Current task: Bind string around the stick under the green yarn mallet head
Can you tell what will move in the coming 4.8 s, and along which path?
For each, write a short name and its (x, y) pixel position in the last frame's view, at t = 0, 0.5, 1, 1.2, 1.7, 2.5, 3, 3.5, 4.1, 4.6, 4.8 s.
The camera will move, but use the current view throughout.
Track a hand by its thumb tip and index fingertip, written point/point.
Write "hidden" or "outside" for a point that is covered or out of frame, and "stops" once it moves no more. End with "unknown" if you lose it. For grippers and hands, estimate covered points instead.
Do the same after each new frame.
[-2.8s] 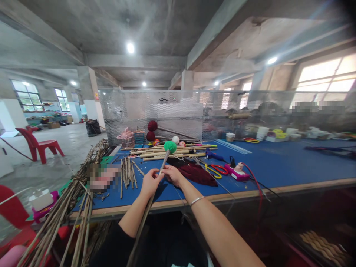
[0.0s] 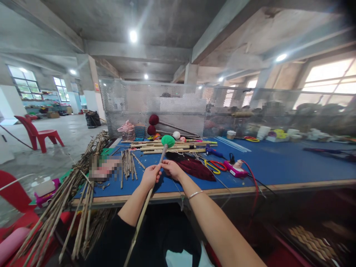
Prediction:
bamboo mallet with green yarn head: (156, 179) (153, 180) (154, 180) (157, 178) (156, 181) (156, 180) (159, 177) (164, 162) (164, 154) (164, 153) (161, 155)
gray string: (177, 188) (164, 212) (171, 204) (173, 201) (165, 188) (171, 187) (176, 189) (178, 181) (180, 173) (179, 170) (179, 171)
left hand: (162, 164)/(161, 169) (159, 162)/(157, 166) (160, 164)/(159, 167) (162, 166)/(162, 168) (161, 168)/(163, 169) (159, 167)/(160, 167) (161, 165)/(164, 170) (169, 153)/(165, 157) (167, 149)/(165, 152) (165, 148)/(166, 151) (165, 149)/(163, 153)
right hand: (161, 165)/(161, 166) outside unknown

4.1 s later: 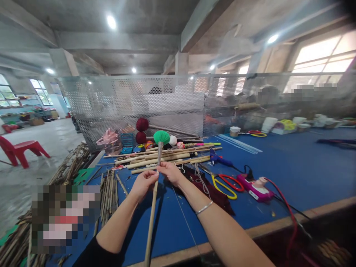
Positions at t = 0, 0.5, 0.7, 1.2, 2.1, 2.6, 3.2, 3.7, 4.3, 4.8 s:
bamboo mallet with green yarn head: (156, 181) (155, 181) (152, 183) (154, 178) (143, 189) (156, 181) (153, 182) (156, 186) (158, 191) (158, 194)
gray string: (182, 214) (179, 211) (179, 210) (174, 200) (170, 227) (177, 213) (178, 212) (181, 218) (184, 223) (185, 223)
left hand: (159, 174)/(158, 177) (157, 174)/(159, 176) (156, 174)/(155, 179) (155, 173)/(155, 180) (149, 139)/(146, 138) (157, 148)/(155, 149) (158, 175)/(154, 180) (161, 178)/(156, 184) (163, 182)/(159, 185) (161, 182)/(161, 184)
right hand: (156, 168)/(158, 171) (156, 168)/(155, 171) (153, 169)/(156, 172) (153, 170)/(154, 173) (141, 188)/(142, 190) (153, 174)/(153, 179) (152, 170)/(154, 175) (153, 171)/(156, 174) (156, 176)/(159, 178) (160, 175)/(161, 178)

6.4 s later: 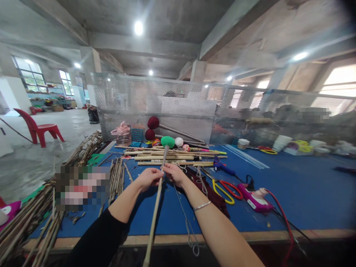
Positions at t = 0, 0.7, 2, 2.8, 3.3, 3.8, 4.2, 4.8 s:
bamboo mallet with green yarn head: (160, 185) (164, 180) (161, 180) (163, 179) (155, 181) (142, 182) (144, 181) (142, 178)
gray string: (186, 220) (185, 214) (185, 209) (184, 204) (180, 202) (188, 200) (200, 187) (205, 188)
left hand: (166, 173)/(162, 177) (167, 173)/(167, 176) (168, 173)/(162, 177) (167, 171)/(164, 175) (164, 164)/(162, 167) (152, 161)/(152, 164) (152, 160)/(154, 161) (149, 157)/(151, 157)
right hand: (162, 168)/(163, 170) (164, 167)/(163, 168) (161, 166)/(163, 169) (165, 163)/(165, 166) (162, 162)/(162, 166) (163, 182)/(165, 183) (193, 172)/(205, 185) (209, 185)/(215, 199)

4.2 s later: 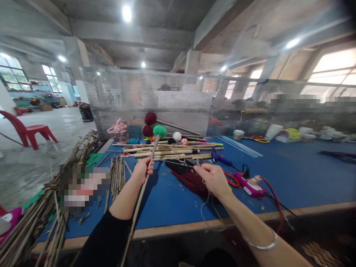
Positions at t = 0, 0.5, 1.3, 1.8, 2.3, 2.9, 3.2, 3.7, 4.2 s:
bamboo mallet with green yarn head: (146, 178) (144, 175) (147, 172) (146, 177) (146, 175) (151, 174) (157, 173) (159, 167) (163, 167)
gray string: (201, 180) (206, 181) (167, 180) (178, 185) (187, 157) (183, 160) (185, 159) stops
left hand: (152, 157)/(154, 158) (149, 154)/(151, 154) (153, 155)/(154, 157) (153, 157)/(154, 159) (153, 156)/(154, 158) (160, 159)/(161, 160) (166, 157)/(164, 157) (163, 157)/(162, 160) (167, 161)/(165, 165)
right hand: (194, 166)/(206, 178) (210, 177)/(215, 189) (174, 182)/(170, 165) (196, 195)/(196, 192) (193, 149)/(191, 152) (158, 158)/(157, 163) (163, 156)/(164, 159) (163, 155)/(162, 156) (163, 156)/(163, 159)

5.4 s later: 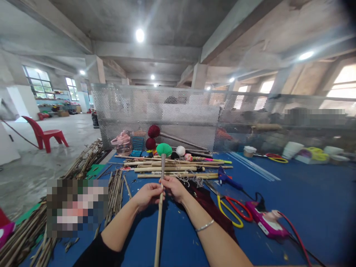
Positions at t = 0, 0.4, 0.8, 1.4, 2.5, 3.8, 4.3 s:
bamboo mallet with green yarn head: (161, 195) (162, 194) (161, 195) (161, 196) (161, 195) (151, 191) (152, 193)
gray string: (189, 182) (188, 182) (189, 182) (189, 182) (190, 181) (185, 175) (188, 181)
left hand: (164, 188)/(163, 192) (165, 192)/(163, 193) (165, 191)/(162, 193) (166, 191)/(163, 192) (167, 192)/(163, 193) (159, 179)/(159, 181) (159, 181)/(160, 183)
right hand: (161, 181)/(160, 183) (161, 181)/(160, 184) (161, 180)/(163, 183) (161, 181)/(162, 184) (161, 180)/(164, 183) (189, 167)/(191, 168) (159, 178)/(160, 179)

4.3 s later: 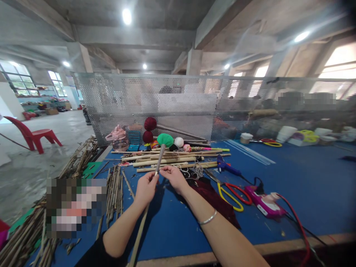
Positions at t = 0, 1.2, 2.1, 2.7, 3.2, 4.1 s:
bamboo mallet with green yarn head: (152, 187) (161, 192) (161, 193) (160, 195) (160, 195) (160, 192)
left hand: (160, 175)/(161, 176) (166, 182)/(163, 184) (166, 185)/(162, 185) (167, 186)/(162, 187) (167, 185)/(163, 187) (165, 180)/(164, 184)
right hand: (159, 172)/(160, 172) (161, 175)/(162, 178) (160, 176)/(164, 179) (159, 176)/(163, 179) (160, 176)/(164, 178) (165, 172)/(165, 172)

